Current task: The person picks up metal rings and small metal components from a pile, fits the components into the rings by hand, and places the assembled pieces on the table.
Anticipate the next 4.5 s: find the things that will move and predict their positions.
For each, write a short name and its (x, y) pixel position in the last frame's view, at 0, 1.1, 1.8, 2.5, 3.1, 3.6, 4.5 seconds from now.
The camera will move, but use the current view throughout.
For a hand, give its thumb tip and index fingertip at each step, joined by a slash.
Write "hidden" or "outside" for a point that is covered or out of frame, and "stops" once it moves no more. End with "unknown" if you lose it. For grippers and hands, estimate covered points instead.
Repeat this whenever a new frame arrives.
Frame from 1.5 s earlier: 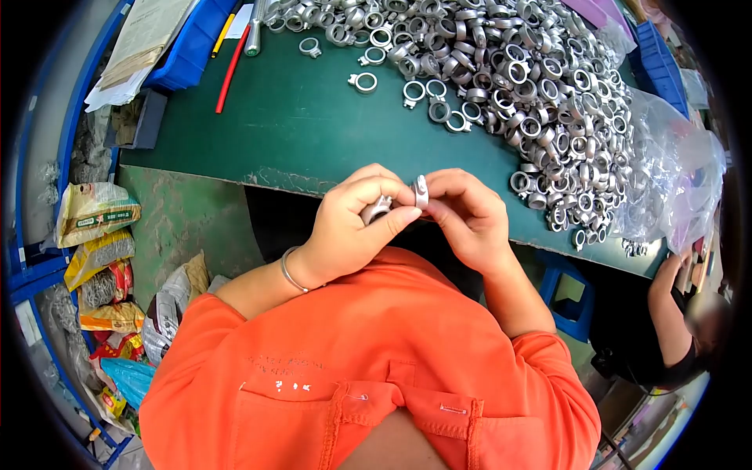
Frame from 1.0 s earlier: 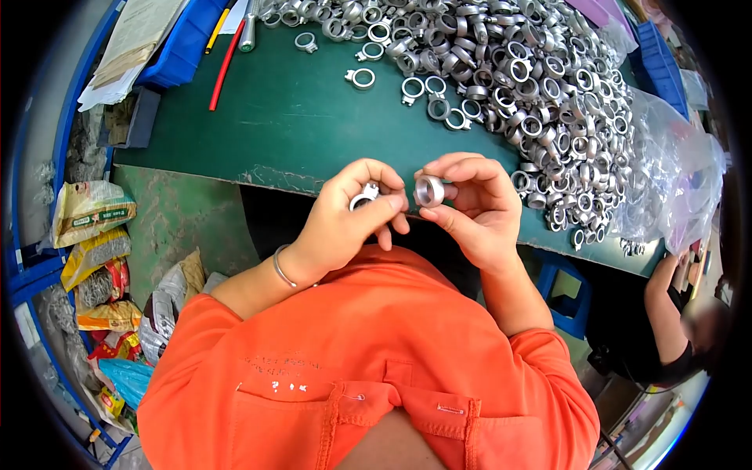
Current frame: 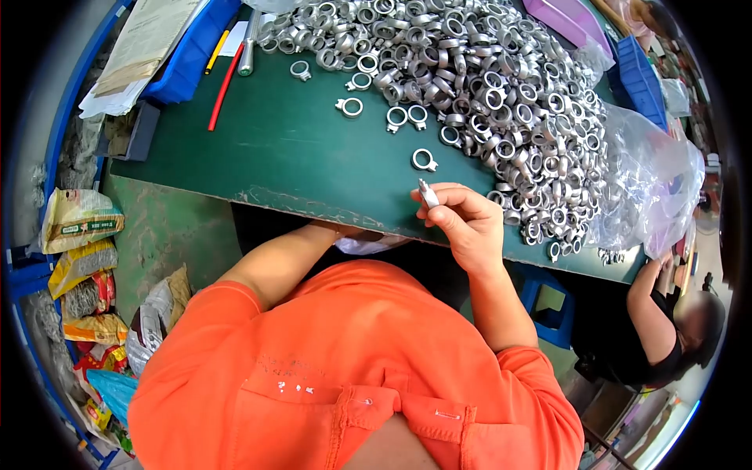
silver metal ring: (429, 196) (421, 184) (395, 159) (359, 165) (364, 164) (360, 176) hidden
silver metal ring: (423, 160) (423, 160) (429, 173) (393, 155) (406, 165) (373, 180) hidden
silver metal ring: (397, 116) (397, 116) (397, 116) (397, 116) (397, 116) (397, 116) (406, 156)
left hand: (404, 188)/(412, 179) (396, 168)/(405, 173) (388, 155)/(418, 144) (373, 151)/(378, 152) (395, 177)/(396, 169) (368, 146)/(389, 154) (380, 153)/(382, 145)
right hand: (429, 208)/(425, 198) (419, 200)/(432, 174) (435, 183)/(430, 155) (399, 163)/(407, 148) (430, 156)/(422, 142) (413, 181)/(394, 170) (423, 142)/(410, 126)

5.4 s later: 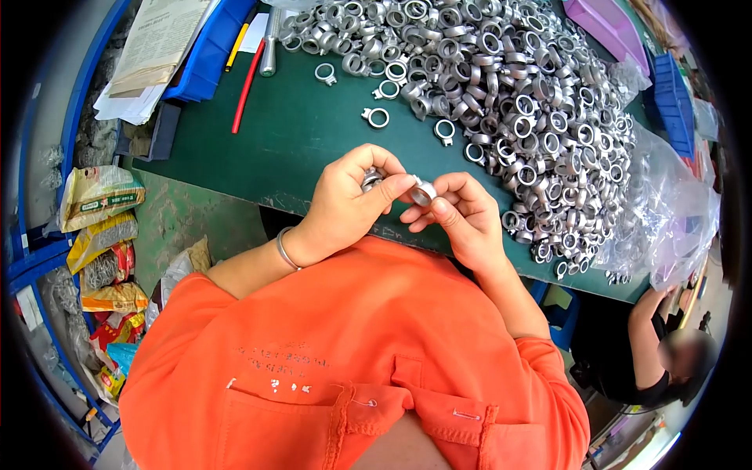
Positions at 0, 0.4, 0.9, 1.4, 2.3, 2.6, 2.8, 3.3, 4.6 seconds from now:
silver metal ring: (422, 193) (421, 197) (418, 207) (427, 197) (429, 195) (430, 197) (430, 199) (425, 190) (372, 188)
silver metal ring: (444, 129) (444, 129) (444, 129) (444, 129) (444, 129) (444, 129) (444, 129) (444, 129) (414, 181)
left hand: (407, 177)/(401, 175) (411, 181)/(399, 177) (414, 191)/(399, 190) (418, 212)/(415, 206) (412, 194)/(412, 193) (412, 201)/(412, 194) (411, 203)/(414, 193) (408, 194)/(412, 186) (405, 190)/(406, 186)
right hand: (436, 200)/(428, 190) (434, 206)/(427, 196) (422, 216)/(419, 210) (436, 196)/(431, 191) (425, 215)/(436, 181) (426, 215)/(437, 186) (427, 214)/(439, 188) (434, 200)/(434, 180) (419, 195)/(418, 188)

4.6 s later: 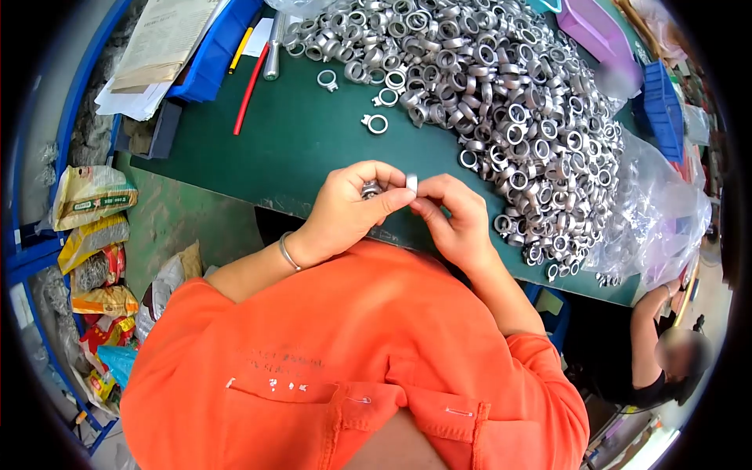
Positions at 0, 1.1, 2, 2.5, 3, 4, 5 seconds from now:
silver metal ring: (377, 123) (377, 123) (378, 161) (413, 193) (387, 208) hidden hidden
silver metal ring: hidden hidden hidden hidden hidden (413, 188) (434, 187)
left hand: (404, 192)/(405, 189) (405, 204)/(400, 192) (369, 167)/(369, 167) (403, 209)/(402, 200) (386, 173)/(394, 183) (399, 176)/(402, 181) (398, 188)/(403, 189)
right hand: (416, 198)/(415, 191) (419, 206)/(438, 185) (387, 175)/(387, 168) (431, 178)/(411, 178) (416, 212)/(404, 205) (416, 204)/(414, 188) (434, 205)/(453, 177)

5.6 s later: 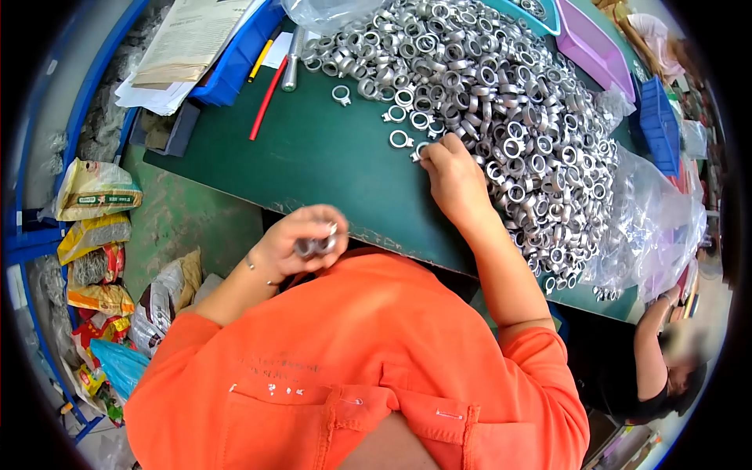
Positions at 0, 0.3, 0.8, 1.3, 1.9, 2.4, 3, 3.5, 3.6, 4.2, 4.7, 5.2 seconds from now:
silver metal ring: (423, 152) (428, 192) (455, 203) (438, 189) (444, 195) (397, 191) hidden hidden hidden (395, 190) (396, 194) hidden
silver metal ring: (399, 139) (399, 139) (399, 139) (399, 139) (399, 139) (399, 139) (405, 178) (422, 184) (425, 185) (423, 191) stops
left hand: (325, 224)/(340, 224) (333, 216)/(344, 216) (366, 217)/(369, 214) (388, 224)/(386, 228) (431, 208)/(432, 204) (396, 167)/(416, 174) (388, 167)/(395, 176) (404, 179)/(410, 185) (407, 182)/(412, 186) (412, 196)/(409, 186) (413, 200)/(418, 175) (413, 196)/(425, 182)
right hand: (431, 163)/(430, 154) (425, 201)/(443, 182) (451, 214)/(462, 193) (443, 198)/(446, 180) (467, 189)/(449, 179) (421, 207)/(413, 190) (409, 189)/(409, 177) (427, 199)/(454, 173) (425, 201)/(447, 166) (426, 206)/(459, 169) (431, 206)/(463, 171) (429, 210)/(466, 175)

